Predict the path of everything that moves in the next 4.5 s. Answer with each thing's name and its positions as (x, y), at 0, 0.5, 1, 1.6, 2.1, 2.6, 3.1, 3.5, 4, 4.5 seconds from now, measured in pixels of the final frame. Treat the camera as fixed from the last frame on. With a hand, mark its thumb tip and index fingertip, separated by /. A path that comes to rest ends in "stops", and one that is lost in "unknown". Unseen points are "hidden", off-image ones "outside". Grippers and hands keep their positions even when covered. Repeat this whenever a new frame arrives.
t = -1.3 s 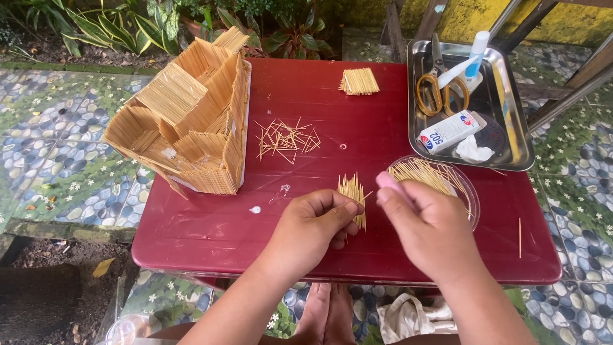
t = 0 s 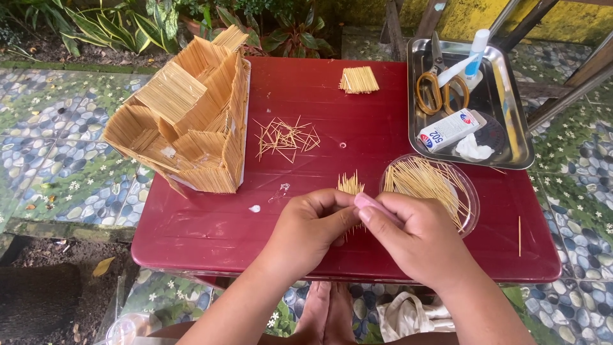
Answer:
small pink tool: (374, 207) (385, 192) (384, 205) (380, 208) (378, 209) (378, 210) (382, 206) (384, 205) (392, 205) (389, 209)
single wooden toothpick: hidden (356, 200) (354, 204) (357, 209) (356, 211) (356, 212) (356, 212) (356, 206) (357, 199) (357, 217)
left hand: (362, 208)/(365, 210) (358, 209)/(360, 209) (357, 211)/(361, 207) (361, 215)/(361, 215) (359, 209)/(357, 220) (357, 210)/(357, 220) (355, 207)/(355, 218) (354, 207)/(354, 218) (349, 202)/(350, 211) (354, 208)/(353, 220)
right hand: (362, 207)/(393, 240) (373, 200)/(386, 227) (351, 238)/(358, 182) (351, 241)/(355, 189) (347, 242)/(355, 193) (350, 242)/(353, 192) (356, 238)/(358, 195) (357, 235)/(362, 195) (366, 220)/(374, 205) (365, 222)/(358, 194)

